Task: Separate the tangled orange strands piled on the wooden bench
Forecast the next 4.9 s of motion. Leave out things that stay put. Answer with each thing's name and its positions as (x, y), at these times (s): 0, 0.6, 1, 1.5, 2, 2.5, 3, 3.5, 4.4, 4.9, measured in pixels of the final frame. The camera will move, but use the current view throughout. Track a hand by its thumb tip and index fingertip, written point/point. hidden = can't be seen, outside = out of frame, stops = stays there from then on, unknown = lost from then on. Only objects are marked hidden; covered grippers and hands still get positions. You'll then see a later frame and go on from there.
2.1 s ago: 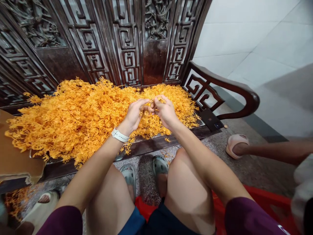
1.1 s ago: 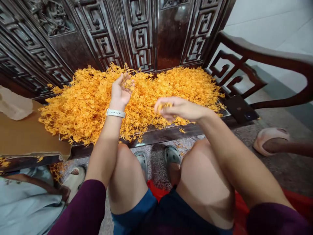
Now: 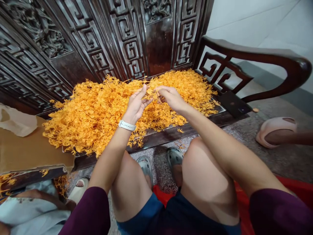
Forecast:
orange plastic sprig: (150, 93) (150, 99) (140, 94) (149, 94) (151, 94) (157, 97) (148, 108) (136, 100) (159, 95) (159, 100)
left hand: (148, 84)/(149, 87) (146, 79)/(152, 87) (136, 81)/(140, 88) (149, 87)/(150, 86) (154, 93)/(155, 90) (164, 94)/(157, 103) (154, 113)/(142, 113) (142, 92)/(133, 102) (161, 89)/(154, 93) (159, 92)/(155, 94)
right hand: (153, 90)/(156, 96) (155, 95)/(160, 96) (168, 89)/(171, 87) (168, 84)/(169, 92) (157, 93)/(163, 98) (156, 85)/(160, 91) (157, 104)/(158, 106) (173, 76)/(174, 80) (163, 81)/(165, 93) (158, 86)/(162, 93)

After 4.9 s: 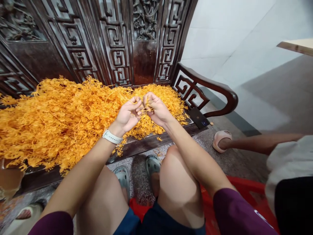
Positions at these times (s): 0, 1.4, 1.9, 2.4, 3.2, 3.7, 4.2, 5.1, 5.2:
orange plastic sprig: (142, 108) (138, 109) (136, 106) (135, 111) (143, 116) (227, 168) hidden hidden hidden
left hand: (144, 100)/(139, 102) (153, 108)/(148, 114) (137, 92)/(137, 98) (138, 98)/(134, 108) (146, 110)/(145, 121) (151, 123)/(153, 122) (124, 109)/(124, 99) (118, 85)/(118, 90) (116, 81)/(116, 87)
right hand: (143, 95)/(146, 101) (169, 78)/(161, 88) (153, 90)/(150, 94) (156, 104)/(155, 109) (147, 105)/(148, 109) (206, 164)/(197, 166) (167, 145)/(168, 147) (125, 112)/(133, 102) (129, 109)/(135, 100)

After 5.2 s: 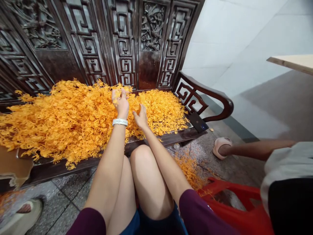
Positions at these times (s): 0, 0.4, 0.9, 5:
orange plastic sprig: (121, 92) (131, 88) (161, 99) hidden
left hand: (124, 85)/(123, 90) (129, 82)/(129, 87) (163, 106)/(157, 94) (154, 110)/(145, 97)
right hand: (133, 111)/(139, 103) (145, 112)/(156, 105) (167, 100)/(162, 103) unknown

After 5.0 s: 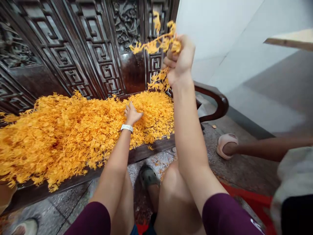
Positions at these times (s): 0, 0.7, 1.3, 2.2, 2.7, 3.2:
orange plastic sprig: hidden (135, 96) (120, 123) (116, 113) (114, 113) (114, 108)
left hand: (140, 114)/(130, 102) (130, 108)/(134, 107) (125, 123)/(129, 122) (123, 111)/(122, 110) (120, 109)/(119, 113) (117, 106)/(116, 115)

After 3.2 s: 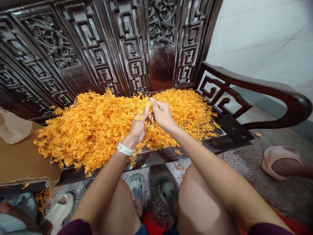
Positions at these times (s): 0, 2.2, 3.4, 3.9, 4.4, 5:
orange plastic sprig: (147, 110) (145, 118) (133, 119) (139, 112) (129, 113) (138, 113)
left hand: (150, 107)/(150, 117) (152, 114)/(147, 120) (133, 100)/(136, 111) (144, 105)/(144, 114) (125, 101)/(129, 100) (137, 102)/(138, 97)
right hand: (149, 95)/(154, 111) (155, 96)/(153, 103) unknown

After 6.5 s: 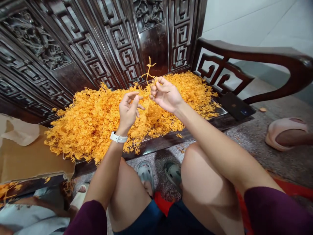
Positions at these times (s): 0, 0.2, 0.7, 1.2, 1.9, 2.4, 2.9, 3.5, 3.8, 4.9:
orange plastic sprig: (149, 78) (142, 96) (139, 110) (122, 107) (135, 96) (139, 109) (138, 106) (137, 102) (141, 108) (144, 116)
left hand: (140, 95)/(139, 92) (141, 94)/(139, 94) (135, 93)/(136, 100) (117, 92)/(120, 95) (136, 93)/(134, 90) (151, 102)/(148, 104) unknown
right hand: (152, 82)/(157, 84) (141, 94)/(147, 93) (138, 106)/(143, 103) (145, 102)/(147, 98) (141, 89)/(144, 94) (146, 85)/(151, 91) (128, 133)/(132, 135) (150, 92)/(150, 91) (143, 101)/(146, 104) (150, 105)/(152, 105)

